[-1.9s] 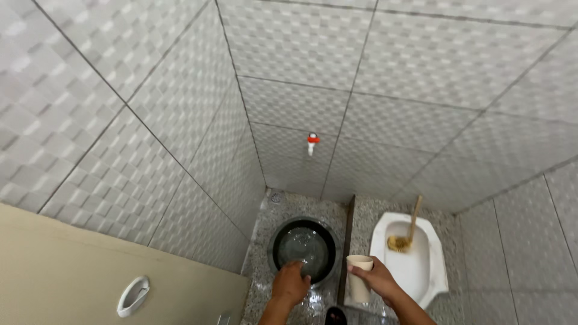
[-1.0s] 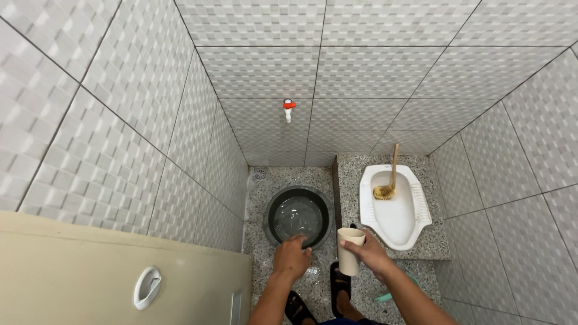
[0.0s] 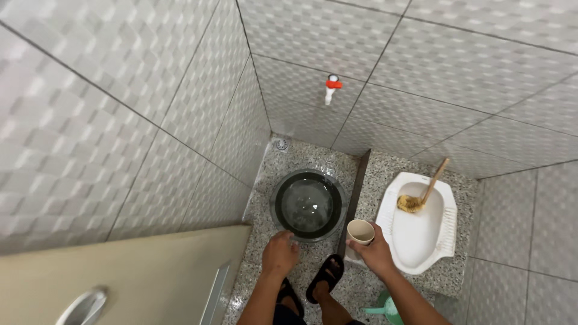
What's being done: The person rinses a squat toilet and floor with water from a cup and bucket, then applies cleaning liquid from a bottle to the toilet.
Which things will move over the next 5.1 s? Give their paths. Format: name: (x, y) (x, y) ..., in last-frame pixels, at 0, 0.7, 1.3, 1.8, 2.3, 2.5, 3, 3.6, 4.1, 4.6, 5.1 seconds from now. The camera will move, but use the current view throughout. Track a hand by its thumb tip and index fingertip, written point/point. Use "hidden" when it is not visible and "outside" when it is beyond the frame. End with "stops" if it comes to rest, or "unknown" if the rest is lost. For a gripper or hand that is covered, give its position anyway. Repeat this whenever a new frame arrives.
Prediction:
beige cup: (360, 235) (323, 226) (331, 192) (347, 184) (380, 188) (396, 175) (421, 169) (411, 215) (355, 266) (344, 305) outside
left hand: (294, 243)/(290, 233) (294, 226)/(291, 219) (297, 222)/(295, 216) (301, 221)/(299, 214) (318, 219)/(315, 210) (324, 224)/(320, 214) (321, 228)/(317, 215) (317, 237)/(313, 223) (325, 277)/(334, 248) (334, 311)/(354, 288) outside
right hand: (348, 241)/(366, 223) (322, 211)/(322, 221) (326, 190)/(339, 185) (338, 190)/(358, 175) (365, 198)/(387, 181) (385, 186)/(405, 164) (408, 182)/(435, 158) (393, 223)/(434, 202) (337, 265)/(371, 263) (328, 312)/(366, 301) outside

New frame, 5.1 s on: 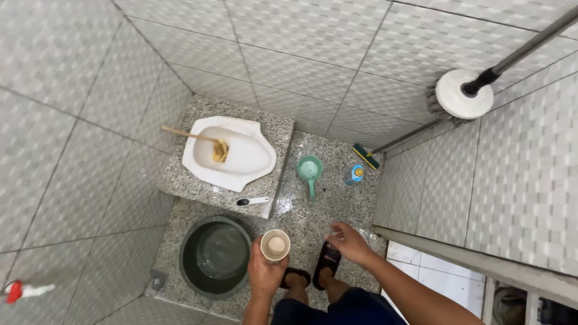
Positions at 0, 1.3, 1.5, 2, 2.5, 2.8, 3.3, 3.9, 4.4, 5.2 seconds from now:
beige cup: (275, 246) (291, 188) (288, 185) (268, 188) (263, 189) (280, 188) (296, 187) (292, 189) (285, 198) (191, 245)
blue cleaning liquid bottle: (355, 174) (346, 170) (336, 166) (284, 128) (284, 127) (323, 147) (341, 167) (337, 154) stops
yellow bottle cap: (359, 172) (347, 166) (334, 158) (278, 123) (277, 124) (311, 141) (332, 158) (321, 150) stops
left hand: (286, 253)/(264, 235) (294, 207)/(287, 191) (292, 206)/(285, 188) (278, 207)/(268, 191) (274, 207)/(262, 193) (288, 210)/(282, 192) (300, 206)/(296, 190) (295, 205)/(289, 190) (288, 215)/(285, 201) (243, 248)/(215, 238)
right hand: (326, 237)/(332, 225) (353, 176)/(362, 171) (344, 174)/(350, 166) (297, 133)/(297, 121) (300, 130)/(303, 119) (341, 153)/(346, 145) (358, 178)/(363, 170) (317, 186)/(323, 182) (319, 192)/(318, 191) (320, 187)/(318, 189)

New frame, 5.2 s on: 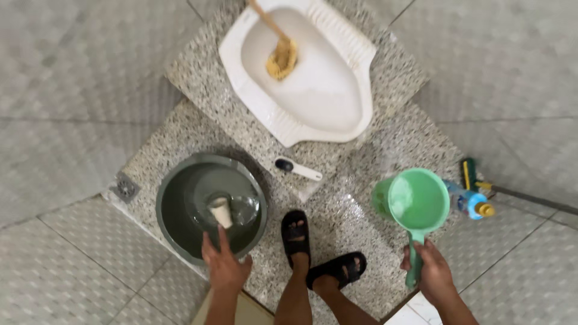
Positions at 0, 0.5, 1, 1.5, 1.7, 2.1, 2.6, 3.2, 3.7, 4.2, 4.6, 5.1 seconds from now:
green plastic water dipper: (415, 200) (571, 203) outside outside outside outside outside outside outside hidden outside outside
left hand: (251, 258)/(219, 224) (252, 294)/(237, 258) (228, 284)/(215, 251) (247, 289)/(228, 261) (252, 302)/(230, 273) (238, 296)/(221, 269) (230, 175)/(210, 142) (313, 142)/(295, 121) (390, 138)/(371, 112) (332, 123)/(315, 102) (323, 158)/(308, 139) (289, 196)/(274, 179)
right hand: (417, 243)/(409, 242) (507, 244)/(494, 236) (525, 147)/(520, 145) (442, 61)/(448, 58) (416, 25)/(423, 21) outside outside (409, 114)/(413, 97) (491, 99)/(501, 81) (569, 101)/(534, 96) (473, 143)/(472, 141) (387, 107)/(379, 100)

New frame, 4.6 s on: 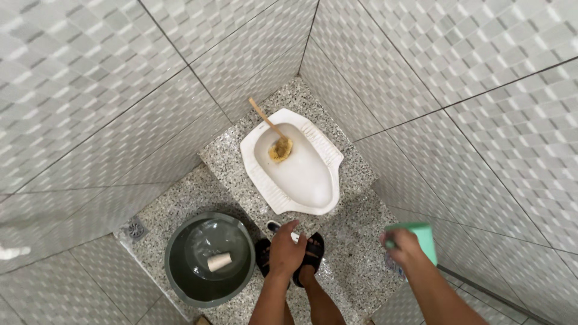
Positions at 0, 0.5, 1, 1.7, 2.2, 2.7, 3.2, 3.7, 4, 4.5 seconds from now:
green plastic water dipper: (415, 244) (333, 169) (253, 236) (283, 253) (324, 283) stops
blue cleaning liquid bottle: (393, 264) (393, 264) (393, 264) (393, 264) (393, 264) (386, 275) (395, 285) (386, 298) (386, 302) outside
yellow bottle cap: (406, 277) (406, 277) (406, 277) (406, 277) (406, 277) (396, 284) (409, 295) (422, 309) (426, 311) hidden
left hand: (303, 234)/(297, 222) (284, 251)/(276, 239) (270, 267)/(263, 260) (277, 292)/(278, 280) (301, 300)/(301, 288) (302, 290)/(304, 281) (311, 298)/(308, 277) (356, 308)/(353, 282) (358, 313)/(353, 284) outside/(368, 302)
right hand: (388, 227)/(389, 226) (337, 211)/(334, 205) (289, 281)/(282, 269) (284, 315)/(283, 310) (368, 307)/(371, 307) (382, 283)/(393, 281) (383, 297)/(394, 295) (358, 313)/(370, 301) (361, 317)/(370, 303) outside

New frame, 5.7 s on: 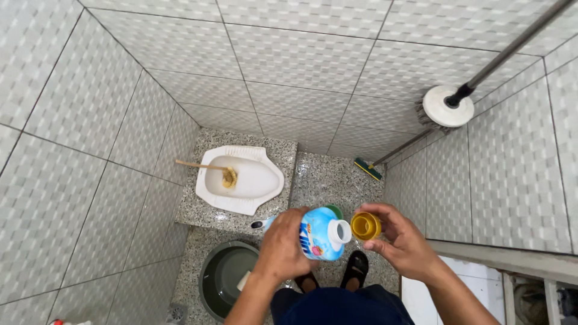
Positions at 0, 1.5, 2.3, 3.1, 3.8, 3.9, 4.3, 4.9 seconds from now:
blue cleaning liquid bottle: (312, 233) (286, 207) (295, 220) (305, 248) (311, 254) (311, 254) (315, 254) (318, 251)
yellow bottle cap: (365, 226) (373, 233) (383, 244) (403, 227) (393, 232) stops
left hand: (317, 254)/(308, 209) (280, 216)/(298, 181) (289, 229)/(298, 188) (318, 255)/(291, 227) (321, 261)/(296, 230) (322, 261)/(296, 230) (324, 261)/(300, 228) (325, 261)/(302, 226)
right hand: (363, 244)/(362, 210) (342, 238)/(333, 210) (352, 244)/(340, 213) (384, 226)/(378, 200) (385, 224)/(373, 206) stops

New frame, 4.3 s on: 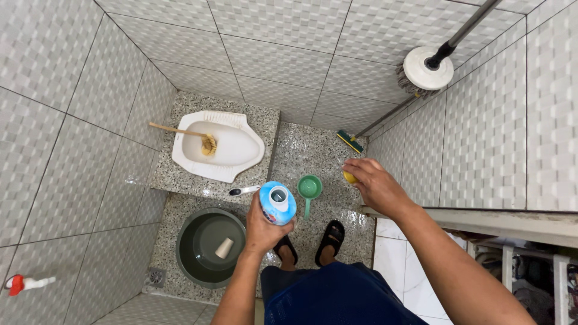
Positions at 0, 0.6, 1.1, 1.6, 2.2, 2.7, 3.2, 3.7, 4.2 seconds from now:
blue cleaning liquid bottle: (277, 204) (281, 204) (282, 205) (282, 204) (289, 204) (304, 192) (308, 189) stops
yellow bottle cap: (350, 175) (348, 176) (345, 175) (343, 171) (355, 160) (331, 182) (325, 183) (324, 182) (325, 188)
left hand: (293, 220)/(271, 188) (295, 220)/(273, 186) (294, 220)/(276, 188) (296, 219)/(277, 189) (300, 221)/(277, 183) (312, 212)/(291, 170) (316, 205)/(298, 166) (317, 207)/(302, 166) (314, 206)/(302, 170)
right hand: (355, 185)/(344, 167) (355, 184)/(344, 168) (351, 179)/(340, 165) (350, 178)/(339, 163) (357, 167)/(353, 152) (330, 199)/(321, 170) (316, 186)/(337, 181) (318, 196)/(315, 170) (315, 184)/(329, 178)

